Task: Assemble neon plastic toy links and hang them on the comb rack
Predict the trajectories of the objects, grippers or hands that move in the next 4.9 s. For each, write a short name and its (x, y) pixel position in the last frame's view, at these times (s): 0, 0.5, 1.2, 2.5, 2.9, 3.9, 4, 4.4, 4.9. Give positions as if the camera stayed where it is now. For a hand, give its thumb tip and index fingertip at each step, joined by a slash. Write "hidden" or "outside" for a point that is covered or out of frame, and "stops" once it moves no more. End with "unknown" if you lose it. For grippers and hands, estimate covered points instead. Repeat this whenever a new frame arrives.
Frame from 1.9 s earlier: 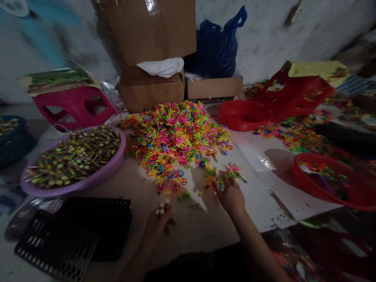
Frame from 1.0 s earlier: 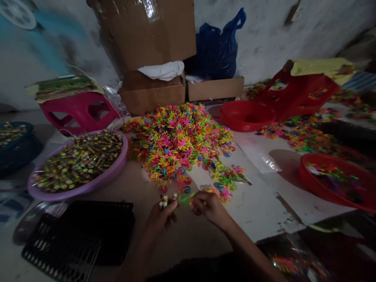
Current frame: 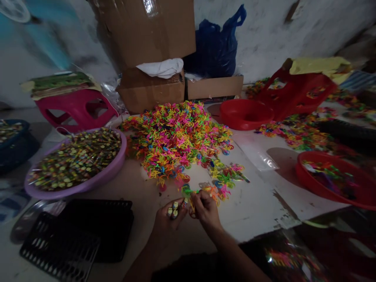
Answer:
bundle of small yellow-capped sticks: (174, 209) (177, 216) (170, 193) (160, 205) (155, 210) (166, 210) (172, 211) (161, 206) (169, 214)
green and orange plastic toy link: (190, 200) (189, 206) (211, 196) hidden hidden hidden hidden hidden hidden
red plastic ring: hidden hidden hidden (193, 206) (193, 206) (259, 197) stops
left hand: (189, 210)/(186, 203) (189, 219)/(190, 210) (182, 191)/(179, 190) (172, 204)/(166, 201) (166, 205)/(163, 206) (180, 209)/(176, 205) (186, 215)/(182, 209) (172, 203)/(172, 204) (185, 211)/(181, 206)
right hand: (191, 194)/(195, 206) (188, 197)/(196, 209) (203, 165)/(202, 163) (194, 180)/(196, 175) (201, 182)/(200, 179) (248, 189)/(250, 184) (218, 197)/(215, 191) (186, 196)/(191, 205) (185, 197)/(191, 206)

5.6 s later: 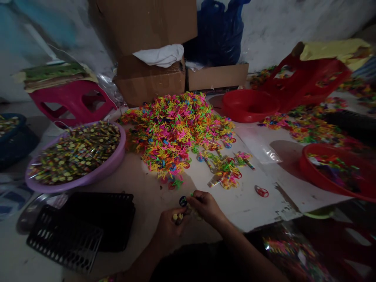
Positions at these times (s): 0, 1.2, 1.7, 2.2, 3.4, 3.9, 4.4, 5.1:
bundle of small yellow-capped sticks: (178, 217) (148, 202) (153, 196) (154, 195) (168, 198) (158, 198) (163, 197) (169, 202)
yellow toy link with dark ring: (189, 204) hidden hidden hidden hidden (190, 178) stops
pink toy link with blue and yellow rings: hidden (178, 183) (181, 178) (189, 177) (190, 179) (204, 161) stops
green and pink toy link with red rings: hidden (177, 195) (177, 195) (177, 195) hidden (180, 196) (183, 201) (188, 207)
left hand: (190, 216)/(190, 213) (161, 194)/(163, 198) (164, 189)/(166, 192) (165, 192)/(161, 189) (173, 194)/(172, 189) (169, 195)/(166, 194) (174, 196)/(173, 188) (182, 202)/(180, 194)
right hand: (187, 198)/(196, 207) (179, 184)/(178, 179) (180, 181)/(184, 181) (190, 179)/(188, 181) (197, 180)/(193, 187) (179, 194)/(181, 193) (183, 192)/(184, 192) (185, 198)/(188, 198)

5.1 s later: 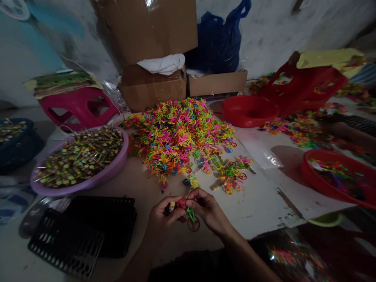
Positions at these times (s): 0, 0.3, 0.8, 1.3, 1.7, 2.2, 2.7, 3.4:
bundle of small yellow-capped sticks: (171, 207) (168, 203) (171, 209) (173, 212) (181, 216) (169, 222) (172, 223) (176, 205)
green and pink toy link with red rings: (190, 212) (192, 211) (191, 213) (193, 216) (196, 214) (194, 220) (198, 229) (197, 196)
left hand: (184, 207)/(181, 199) (180, 205)/(179, 197) (185, 209)/(183, 201) (186, 213)/(184, 204) (195, 215)/(194, 205) (185, 229)/(191, 229) (188, 236)/(191, 237) (183, 203)/(179, 192)
right hand: (186, 202)/(189, 203) (190, 204)/(193, 204) (190, 206)/(193, 207) (190, 211)/(193, 211) (201, 211)/(202, 213) (191, 230)/(187, 222) (192, 240)/(191, 234) (199, 187)/(199, 197)

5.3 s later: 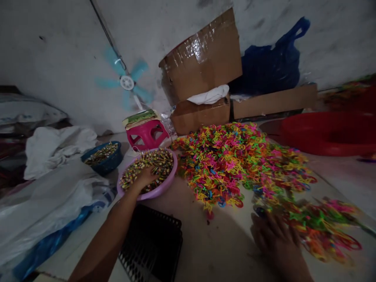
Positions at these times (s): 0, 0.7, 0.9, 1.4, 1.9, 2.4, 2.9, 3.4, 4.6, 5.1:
handful of small yellow-capped sticks: hidden (151, 157) (210, 201) (242, 234) (228, 229) (232, 233) (236, 236) (222, 229) (228, 238) hidden
left hand: (156, 176)/(156, 169) (162, 160)/(160, 157) (209, 205)/(209, 197) (241, 242)/(234, 218) (215, 234)/(216, 221) (238, 248)/(243, 237) (246, 239)/(246, 244) (236, 233)/(236, 232) (240, 248)/(233, 241) unknown
right hand: (260, 230)/(255, 217) (258, 229)/(253, 217) (261, 230)/(256, 216) (256, 238)/(241, 222) (242, 224)/(239, 218) (258, 232)/(255, 233) (249, 246)/(248, 243) (240, 241)/(234, 225) (248, 229)/(250, 240) unknown

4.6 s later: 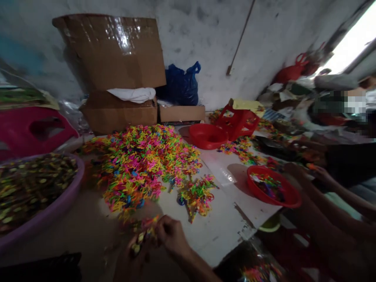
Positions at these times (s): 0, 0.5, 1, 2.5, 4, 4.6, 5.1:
handful of small yellow-capped sticks: (140, 239) hidden hidden (123, 249) (134, 261) (120, 245) (121, 249)
orange plastic toy link: hidden hidden hidden hidden hidden (152, 193) (154, 235)

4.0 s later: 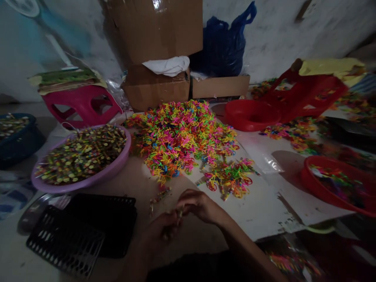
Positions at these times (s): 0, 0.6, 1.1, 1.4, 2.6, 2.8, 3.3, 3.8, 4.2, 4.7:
handful of small yellow-capped sticks: (176, 215) (162, 200) (163, 204) (164, 206) (171, 206) (162, 199) (160, 198) (166, 202) (172, 205) (174, 206)
orange plastic toy link: hidden (186, 167) (189, 201) (186, 202) (197, 189) hidden hidden hidden hidden hidden
pink toy link with blue and dark rings: hidden hidden hidden hidden hidden hidden (182, 188) (184, 194) (188, 196) (186, 197)
left hand: (176, 211)/(177, 212) (173, 198)/(169, 196) unknown
right hand: (182, 206)/(176, 207) (187, 173)/(186, 168) (190, 205)/(188, 199) (185, 203)/(187, 197) (201, 184)/(202, 192) (203, 169)/(205, 171) (193, 188)/(193, 184) (186, 193)/(187, 203) (189, 195)/(191, 206) (188, 195)/(190, 208)

